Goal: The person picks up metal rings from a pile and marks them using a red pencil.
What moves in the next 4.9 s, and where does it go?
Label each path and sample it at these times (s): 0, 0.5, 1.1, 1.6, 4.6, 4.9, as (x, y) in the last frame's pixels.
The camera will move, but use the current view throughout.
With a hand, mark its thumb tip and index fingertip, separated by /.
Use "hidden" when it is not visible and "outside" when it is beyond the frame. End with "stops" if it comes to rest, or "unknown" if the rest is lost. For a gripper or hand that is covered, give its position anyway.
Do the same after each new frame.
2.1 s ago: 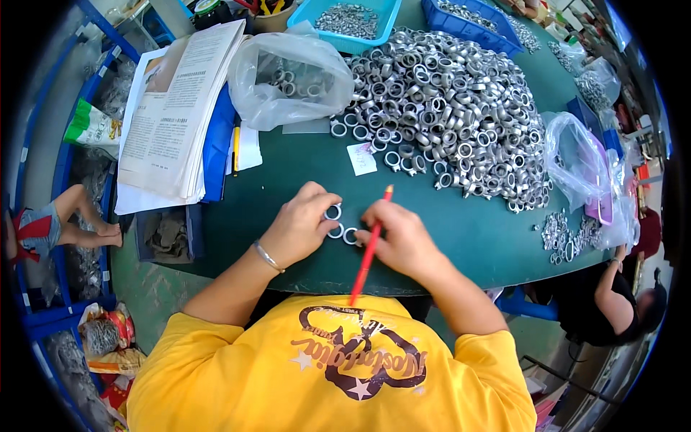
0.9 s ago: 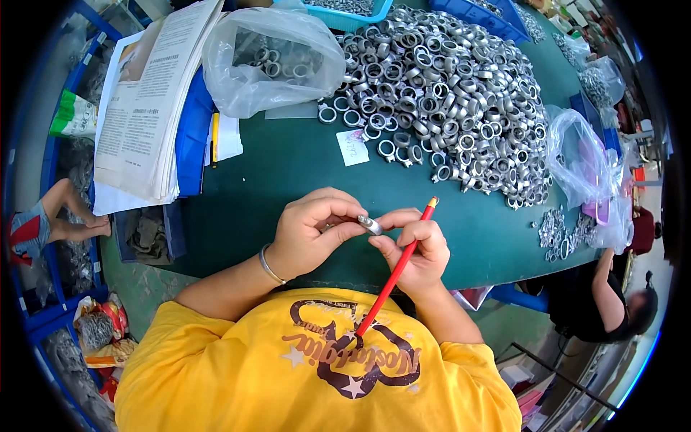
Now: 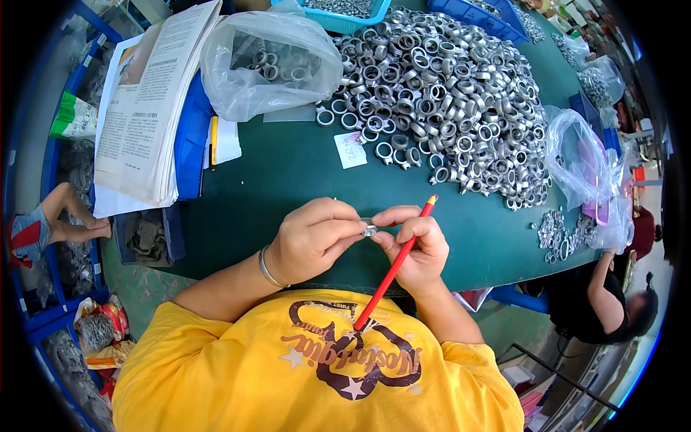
silver metal ring: (369, 230) (375, 228) (373, 228) (373, 231) (365, 213) (365, 224)
left hand: (358, 234)/(360, 226) (364, 239)/(363, 225) (362, 241)/(367, 224) (356, 239)/(361, 225) (362, 221)/(357, 200) (353, 230)/(350, 213)
right hand: (372, 235)/(401, 239) (382, 234)/(410, 230) (390, 229)/(412, 228) (386, 234)/(411, 231) unknown

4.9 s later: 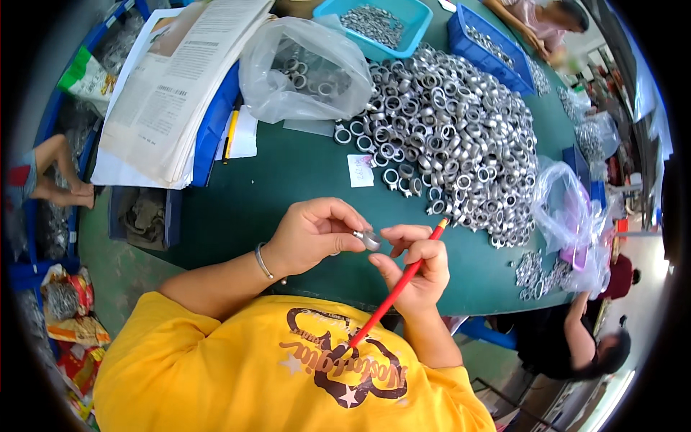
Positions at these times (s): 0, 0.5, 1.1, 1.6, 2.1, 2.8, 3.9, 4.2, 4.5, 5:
red pencil: (398, 285) (393, 282) (389, 281) (389, 283) (379, 282) (378, 265) (412, 248) (393, 247) (387, 256) (394, 270)
left hand: (356, 244)/(357, 228) (355, 246)/(354, 229) (355, 246)/(357, 221) (357, 255)/(360, 226) (356, 249)/(360, 226) (335, 216)/(336, 203) (373, 225)/(377, 212) (368, 229)/(367, 219) (366, 244)/(369, 220) (365, 237)/(372, 211)
right hand: (374, 256)/(409, 257) (365, 257)/(402, 255) (364, 257)/(396, 251) (366, 256)/(389, 250) (360, 257)/(385, 256) (378, 245)/(388, 245) (384, 229)/(402, 219) (385, 219)/(403, 225) (380, 227)/(399, 230) (377, 241)/(404, 243)

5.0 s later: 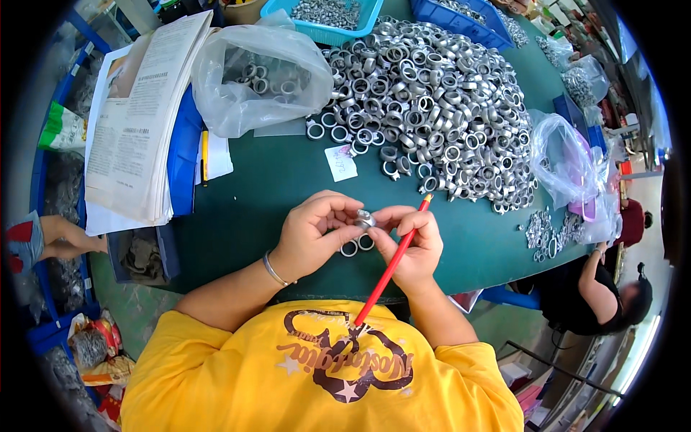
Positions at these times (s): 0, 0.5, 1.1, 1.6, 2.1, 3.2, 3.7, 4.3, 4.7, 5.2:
red pencil: (393, 261) (396, 263) (395, 262) (393, 266) (399, 263) (413, 263) (395, 263) (410, 272) (410, 273) (431, 205)
silver metal ring: (365, 219) (365, 221) (370, 225) (375, 231) (372, 234) (367, 225) (362, 224) (377, 234) (392, 230) (382, 241)
left hand: (358, 231)/(359, 204) (354, 217)/(362, 209) (357, 235)/(363, 220) (361, 243)/(367, 222) (361, 249)/(372, 217) (360, 239)/(362, 208) (351, 227)/(357, 212) (360, 242)/(363, 231) (374, 222)/(381, 217) (394, 218)/(398, 222)
right hand: (370, 234)/(399, 231) (375, 234)/(401, 230) (377, 233)/(402, 231) (377, 231)/(396, 231) (373, 230)/(391, 227) (386, 228)/(405, 225) (369, 239)/(396, 229) (385, 243)/(407, 238) (392, 248)/(417, 252) (433, 195)/(439, 198)

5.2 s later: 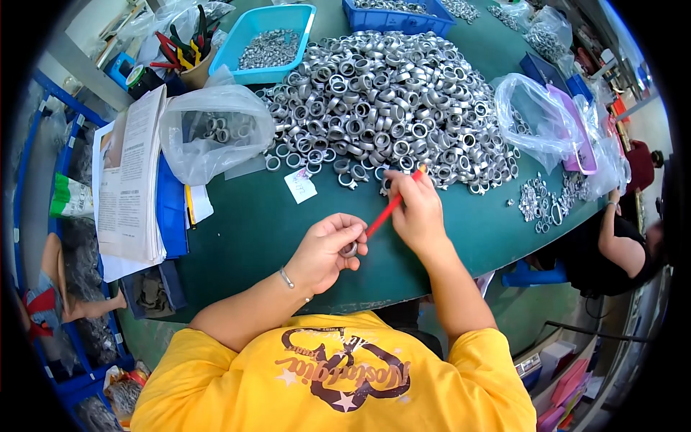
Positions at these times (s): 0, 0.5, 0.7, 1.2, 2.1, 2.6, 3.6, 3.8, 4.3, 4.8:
red pencil: (393, 204) (394, 249) (416, 257) (401, 266) (394, 260) (383, 211) (393, 258) (385, 261) (381, 260) (386, 257)
silver metal ring: (349, 248) (345, 233) (339, 237) (335, 238) (342, 246) (328, 235) hidden hidden hidden hidden
silver metal ring: (389, 186) (374, 223) (370, 230) (365, 234) (364, 231) (326, 226) (326, 241) stops
silver metal ring: (382, 173) (382, 173) (382, 173) (382, 173) (382, 173) (380, 178) (364, 231) (368, 235) stops
left hand: (356, 225)/(362, 227) (366, 238)/(367, 222) (362, 240)/(363, 227) (358, 243)/(358, 225) (347, 224)/(359, 221) (331, 209)/(338, 215) (359, 246)/(357, 237) stops
right hand: (393, 194)/(397, 195) (380, 223)/(400, 224) (383, 233)/(402, 225) (372, 249)/(402, 242) (367, 238)/(391, 235) (384, 190)/(390, 192) (368, 230)/(389, 227) (368, 230)/(389, 236) (365, 231)/(385, 235) (375, 230)/(392, 233)

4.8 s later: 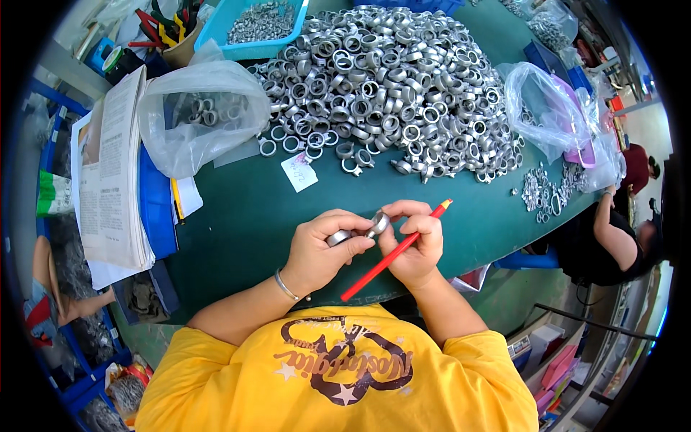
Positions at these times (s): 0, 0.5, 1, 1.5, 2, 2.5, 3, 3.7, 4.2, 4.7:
red pencil: (396, 251) (392, 249) (398, 266) (406, 264) (404, 264) (403, 263) (389, 248) (366, 189) (378, 222) (383, 226)
silver metal ring: (338, 238) (323, 222) (338, 231) (339, 243) (338, 239) (337, 243) (333, 229) (304, 206) (310, 213) (311, 215)
silver metal ring: (379, 225) (374, 252) (385, 245) (378, 238) (376, 234) (378, 233) (368, 219) (330, 184) (338, 192) (344, 195)
silver metal ring: (365, 159) (365, 159) (365, 159) (365, 159) (365, 159) (365, 159) (365, 159) (365, 163) (377, 198) (379, 199)
left hand: (369, 242)/(368, 227) (349, 215)/(348, 207) (367, 233)/(366, 226) (370, 251)/(374, 238) (369, 245)/(370, 236) (367, 240)/(371, 240) (361, 225)/(362, 218) (329, 193)/(327, 188) (337, 204)/(336, 197) (337, 203)/(338, 202)
right hand: (383, 221)/(404, 226) (385, 217)/(400, 221) (382, 257)/(405, 250) (390, 243)/(416, 239) (387, 241)/(411, 235) (386, 238)/(410, 234) (376, 222)/(397, 221) (362, 170)/(378, 167) (376, 206)/(394, 204) (382, 209)/(396, 208)

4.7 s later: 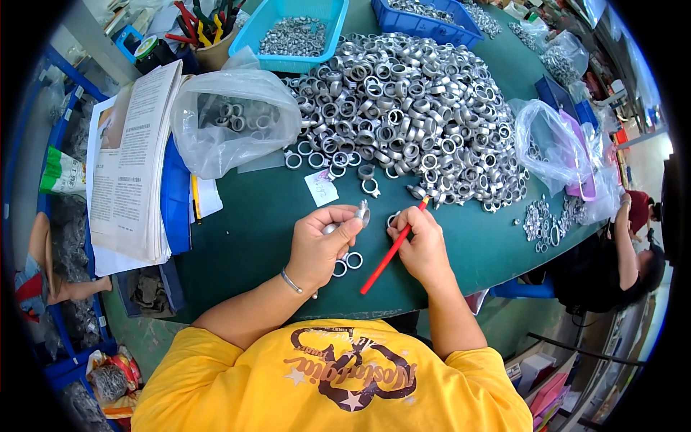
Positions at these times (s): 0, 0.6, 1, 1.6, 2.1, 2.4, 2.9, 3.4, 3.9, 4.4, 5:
red pencil: (394, 246) (431, 264) (411, 275) (413, 274) (409, 279) (406, 280) (386, 263) (384, 252) (371, 200) (411, 236) (394, 246)
silver metal ring: (330, 229) (342, 240) (350, 247) (352, 254) (347, 255) (346, 251) (329, 228) stops
silver metal ring: (364, 214) (365, 236) (360, 232) stops
silver metal ring: (393, 220) (402, 229) (386, 241) (389, 245) (386, 244) (382, 244) (357, 222) (357, 219) (340, 219) (341, 222) (335, 219)
silver metal ring: (366, 171) (366, 171) (366, 171) (366, 171) (366, 171) (366, 171) (366, 171) (366, 171) (369, 176) (365, 208) (366, 212)
left hand: (356, 220)/(357, 220) (360, 233)/(358, 230) (378, 251)/(375, 244) (382, 260)/(381, 253) (376, 247)/(383, 240) (373, 244)/(379, 239) (353, 223)/(355, 218) (351, 216)/(349, 214) (338, 220)/(333, 220) (363, 228)/(359, 200) (359, 225)/(357, 215)
right hand: (394, 230)/(408, 229) (407, 240)/(428, 235) (390, 258)/(415, 256) (398, 246)/(418, 249) (383, 259)/(417, 258) (381, 261)/(414, 258) (368, 238)/(391, 241) (370, 222)/(389, 222) (370, 184)/(381, 179) (381, 209)/(399, 204) (375, 220)/(396, 209)

